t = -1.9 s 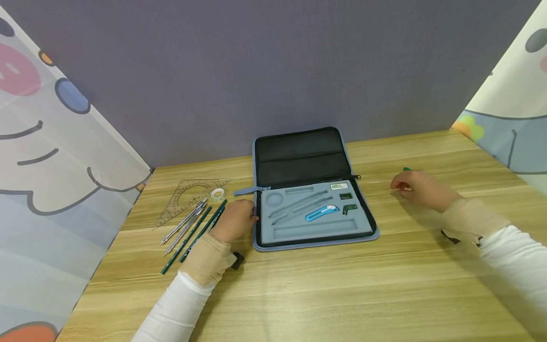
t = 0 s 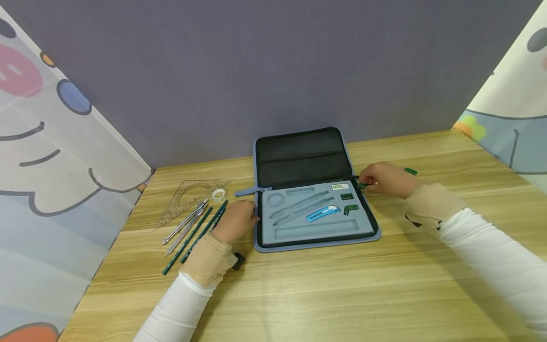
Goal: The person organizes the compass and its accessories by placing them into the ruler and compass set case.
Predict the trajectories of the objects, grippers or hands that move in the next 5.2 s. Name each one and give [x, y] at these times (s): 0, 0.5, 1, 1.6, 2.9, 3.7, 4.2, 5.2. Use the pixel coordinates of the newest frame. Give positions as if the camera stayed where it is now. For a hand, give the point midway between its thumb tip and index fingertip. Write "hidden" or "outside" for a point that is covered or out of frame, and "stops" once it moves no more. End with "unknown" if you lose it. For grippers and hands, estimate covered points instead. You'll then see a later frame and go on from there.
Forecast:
green rectangular lead case: [363, 185] [328, 190] [302, 190] [291, 192] stops
right hand: [367, 188] [330, 192] [303, 194] [293, 195] [319, 183] [386, 173] [415, 168] [410, 171]

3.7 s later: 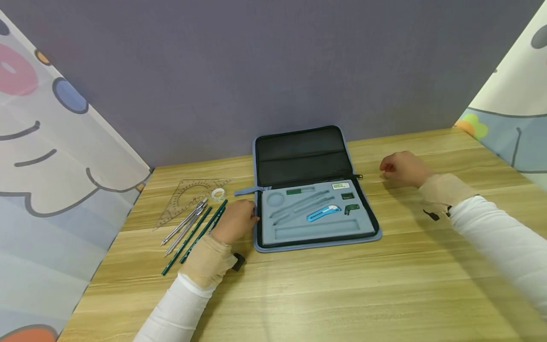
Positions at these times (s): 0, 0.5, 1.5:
right hand: [388, 173] [417, 167] [412, 171]

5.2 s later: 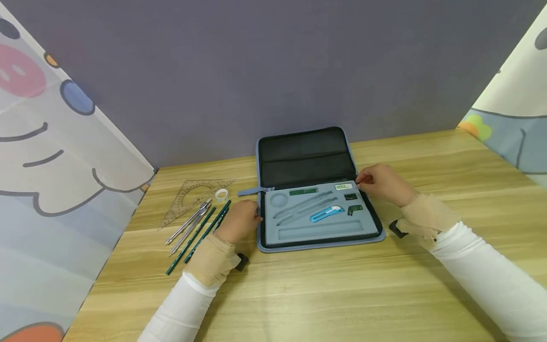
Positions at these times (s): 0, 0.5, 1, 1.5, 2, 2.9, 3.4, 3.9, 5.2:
small white tape roll: [221, 194] [221, 194] [221, 194] [221, 194] [223, 194] [226, 193] [227, 193] [237, 189] [281, 198]
left hand: [257, 223] [257, 222] [257, 222] [251, 219] [234, 199] [223, 196] [226, 196] [241, 194] [285, 202]
right hand: [359, 185] [369, 194] [373, 200] stops

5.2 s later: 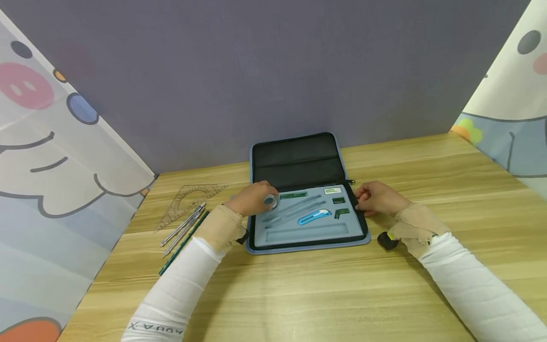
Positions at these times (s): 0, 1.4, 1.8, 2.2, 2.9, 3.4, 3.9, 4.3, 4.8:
left hand: [274, 204] [274, 204] [273, 204] [274, 204] [270, 206] [245, 205] [218, 210] [206, 218] [203, 235]

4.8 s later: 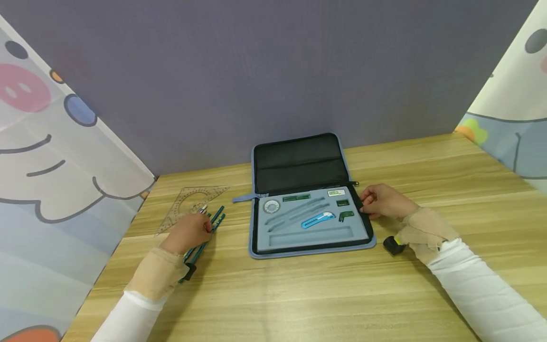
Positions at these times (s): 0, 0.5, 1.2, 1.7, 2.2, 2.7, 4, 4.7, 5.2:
dark green pencil: [208, 237] [212, 236] [234, 223] [260, 224] [288, 231] [309, 233] [313, 238] stops
left hand: [205, 239] [208, 240] [233, 226] [258, 226] [291, 235] [316, 239] [325, 238] [293, 231] [237, 230]

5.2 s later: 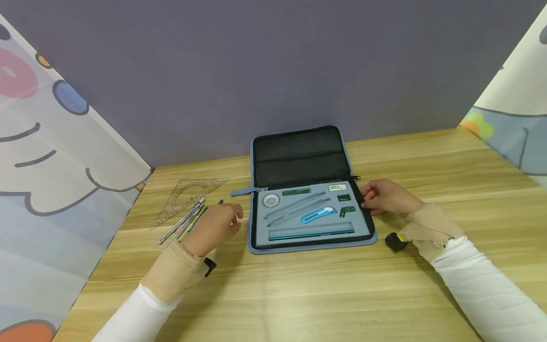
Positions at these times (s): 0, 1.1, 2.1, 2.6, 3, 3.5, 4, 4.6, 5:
dark green pencil: [198, 223] [199, 230] [220, 224] [241, 222] [266, 226] [295, 228] [309, 227] [312, 229] [312, 231]
left hand: [236, 225] [193, 235] [215, 228] [235, 226] [262, 229] [290, 233] [304, 231] [308, 233] [308, 235]

